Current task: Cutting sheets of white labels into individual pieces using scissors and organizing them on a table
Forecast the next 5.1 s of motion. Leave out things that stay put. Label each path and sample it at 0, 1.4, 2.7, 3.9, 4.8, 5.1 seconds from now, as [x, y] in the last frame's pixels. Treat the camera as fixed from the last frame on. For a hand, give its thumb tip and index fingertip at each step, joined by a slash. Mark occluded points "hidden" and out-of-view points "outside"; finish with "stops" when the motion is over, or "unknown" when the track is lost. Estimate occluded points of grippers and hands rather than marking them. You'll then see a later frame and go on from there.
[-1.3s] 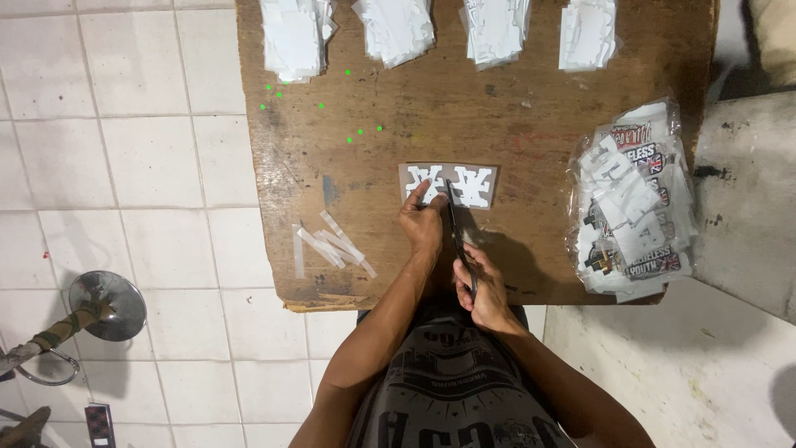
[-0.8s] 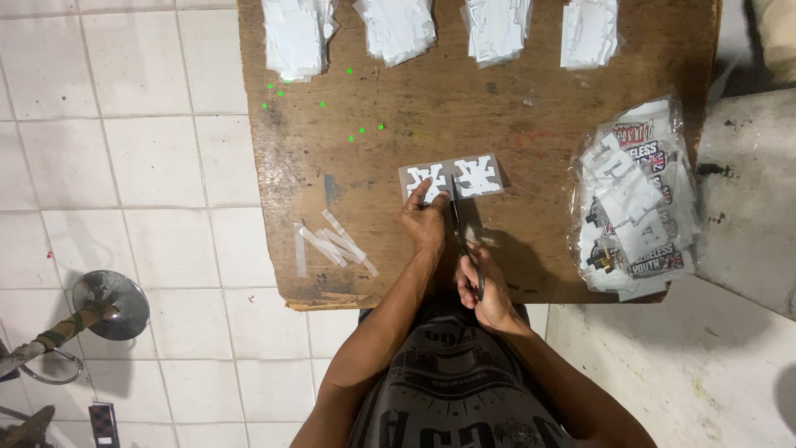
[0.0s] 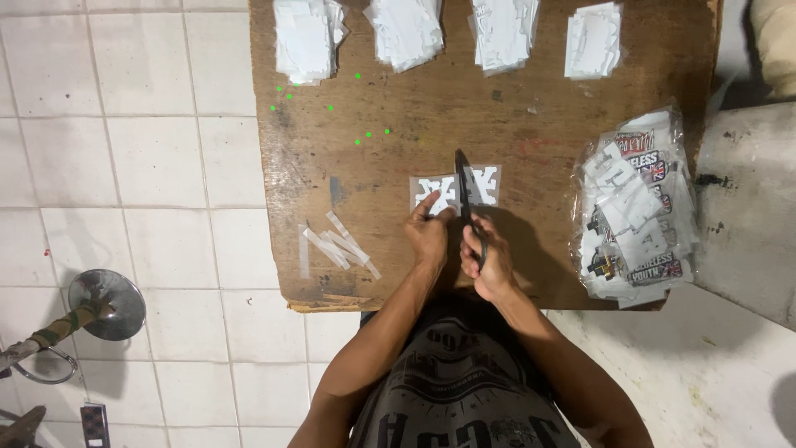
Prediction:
black scissors: [468, 212] [540, 213] stops
white angular logo label: [434, 194] [305, 42] hidden hidden hidden hidden
white angular logo label: [481, 185] [458, 134] hidden hidden hidden hidden
white DC logo label: hidden hidden [611, 188] [630, 193] [654, 249] [705, 322]
white DC logo label: hidden hidden [637, 229] [631, 232] [655, 281] [722, 327]
left hand: [452, 209]/[435, 190] [340, 69]/[274, 26] [428, 252]/[390, 219] [441, 279]/[405, 248] [455, 289]/[429, 259] [511, 320]/[501, 283]
right hand: [467, 227]/[467, 218] [456, 148]/[465, 109] [645, 250]/[651, 258] [624, 238]/[639, 225] [665, 292]/[691, 293] [722, 334]/[755, 334]

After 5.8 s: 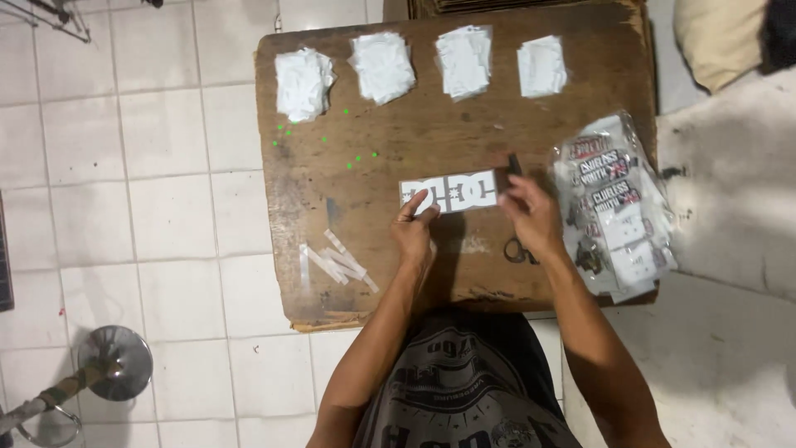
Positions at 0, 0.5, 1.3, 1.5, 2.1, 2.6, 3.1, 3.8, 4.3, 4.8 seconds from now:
black scissors: [521, 209] [524, 214] [453, 248] [448, 241] [446, 239] [442, 220] [517, 193] [518, 208] stops
white DC logo label: [423, 197] [413, 196] [408, 191] [409, 191] [410, 193] [408, 195] [375, 193] [296, 95] [299, 89] hidden
white DC logo label: [473, 190] [454, 191] [451, 183] [453, 184] [454, 187] [451, 191] [450, 190] [448, 191] [383, 73] hidden
left hand: [439, 207]/[423, 192] [430, 205]/[417, 194] [427, 200]/[412, 190] [428, 199]/[413, 190] [428, 202]/[414, 192] [428, 206]/[413, 194] [386, 203]/[359, 186] [323, 97]/[261, 76] [323, 110]/[268, 79] [352, 200]/[307, 186]
right hand: [501, 202]/[511, 185] [512, 253]/[534, 217] [461, 258]/[452, 253] [451, 248]/[448, 246] [445, 253]/[445, 253] [440, 234]/[440, 233] [498, 226]/[520, 207] [452, 196]/[450, 172] [394, 84]/[389, 57] [545, 211]/[556, 193]

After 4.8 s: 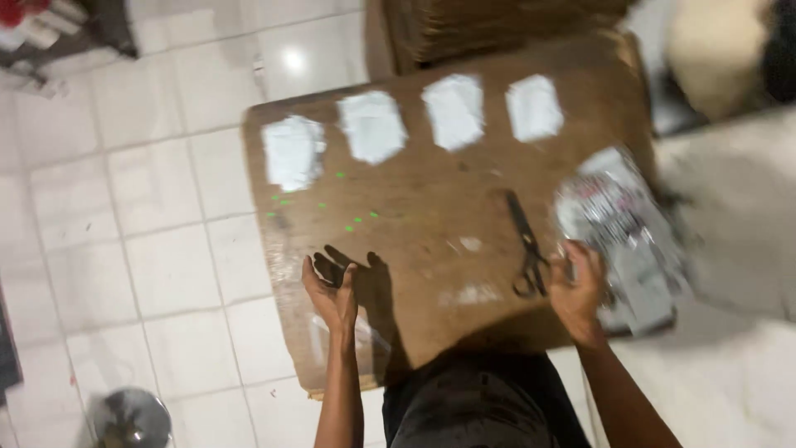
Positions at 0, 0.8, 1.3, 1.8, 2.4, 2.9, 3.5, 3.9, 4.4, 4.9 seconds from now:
black scissors: [529, 245] [529, 245] [529, 245] [529, 245] [529, 245] [525, 242] [496, 311] [472, 311] [465, 303] [461, 292]
white number 82 label: hidden [653, 294] [704, 350] [564, 323] [437, 274] [412, 259] [418, 252] [426, 241] stops
white number 82 label: hidden [632, 265] [667, 325] [518, 292] [425, 236] [399, 222] [409, 215] [415, 202] stops
thin translucent film strip: hidden hidden hidden hidden [456, 242] [432, 228] [439, 224] [446, 213] stops
left hand: [356, 264]/[308, 255] [443, 340]/[402, 311] [483, 350]/[458, 319] [529, 343]/[516, 311] [442, 287]/[423, 270] [425, 273]/[406, 265] [436, 262]/[420, 253] [444, 252]/[427, 244] stops
right hand: [556, 256]/[566, 240] [634, 302]/[673, 294] [673, 346]/[740, 343] [531, 335]/[568, 308] [449, 291]/[458, 282] [522, 288]/[540, 257] [502, 339]/[502, 315] [479, 326]/[475, 312] [472, 321]/[470, 307] [466, 313]/[466, 300]

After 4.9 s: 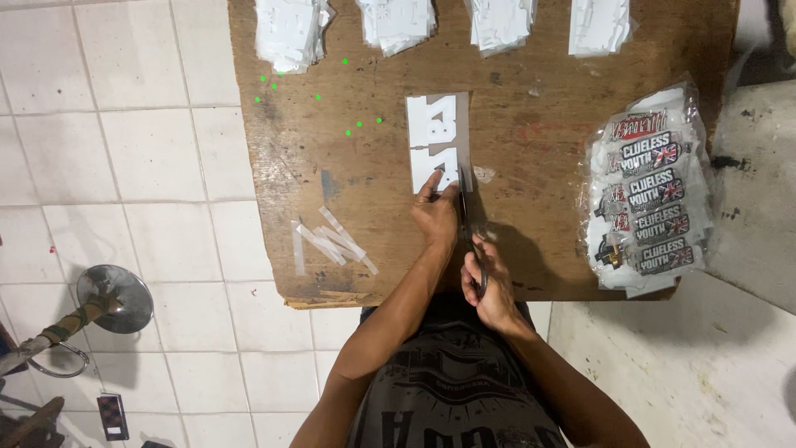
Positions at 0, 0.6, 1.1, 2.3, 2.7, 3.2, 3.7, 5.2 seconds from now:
black scissors: [469, 230] [469, 221] [469, 206] [512, 172] [558, 157] [557, 163] stops
white number 82 label: [434, 169] [436, 175] [436, 177] [404, 205] [220, 280] [214, 324] [398, 222] [443, 169]
white number 82 label: [432, 121] [433, 126] [433, 128] [415, 168] [245, 224] [233, 287] [459, 203] [494, 162]
thin translucent film strip: [464, 139] [466, 143] [467, 145] [472, 149] [472, 149] [343, 216] [352, 226] [352, 226]
left hand: [456, 183]/[437, 171] [460, 189]/[441, 176] [460, 192]/[441, 178] [426, 221]/[405, 202] [257, 297]/[223, 284] [241, 339]/[216, 330] [399, 246]/[393, 216] [459, 189]/[452, 168]
right hand: [470, 253]/[471, 239] [466, 241]/[470, 225] [466, 227]/[471, 212] [507, 188]/[518, 170] [518, 194]/[532, 171] [369, 253]/[361, 234] [451, 208]/[469, 202] [494, 168]/[507, 167]

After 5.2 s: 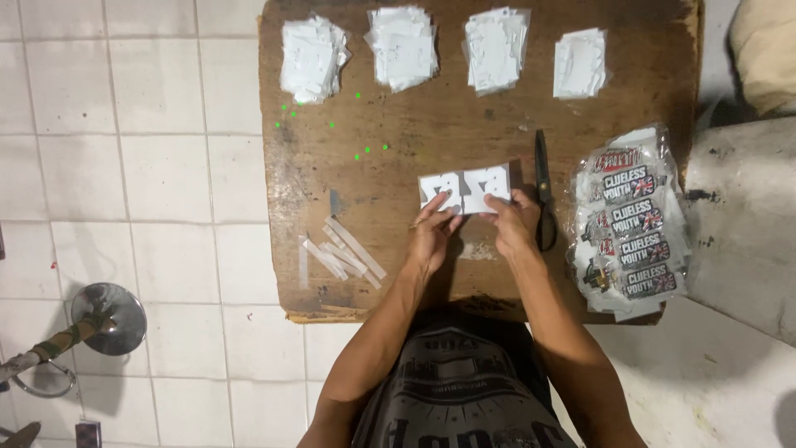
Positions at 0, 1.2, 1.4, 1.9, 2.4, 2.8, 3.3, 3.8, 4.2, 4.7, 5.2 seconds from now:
black scissors: [544, 190] [484, 250] [473, 238] [466, 210] [464, 208] [466, 205] [465, 207] [465, 205] [465, 186] [547, 181] [546, 190]
white number 82 label: [440, 193] [430, 163] [429, 162] [431, 158] [432, 159] [432, 156] [433, 160] [431, 159] [435, 168] [354, 124] [300, 76]
white number 82 label: [486, 188] [476, 162] [476, 161] [480, 159] [480, 160] [481, 157] [482, 162] [479, 161] [482, 168] [474, 166] [466, 170]
left hand: [454, 210]/[448, 192] [449, 176]/[433, 164] [449, 174]/[432, 163] [452, 171]/[434, 162] [451, 173]/[434, 163] [453, 170]/[435, 158] [453, 176]/[436, 165] [452, 171]/[435, 161] [455, 180]/[437, 168] [364, 144]/[337, 121] [321, 84]/[267, 56]
right hand: [486, 193]/[498, 193] [492, 269]/[491, 255] [480, 258]/[473, 244] [466, 233]/[465, 223] [465, 235]/[466, 225] [467, 233]/[467, 224] [463, 240]/[467, 227] [463, 238]/[469, 224] [464, 216]/[466, 204] [526, 225]/[550, 201] [467, 176]/[474, 156]

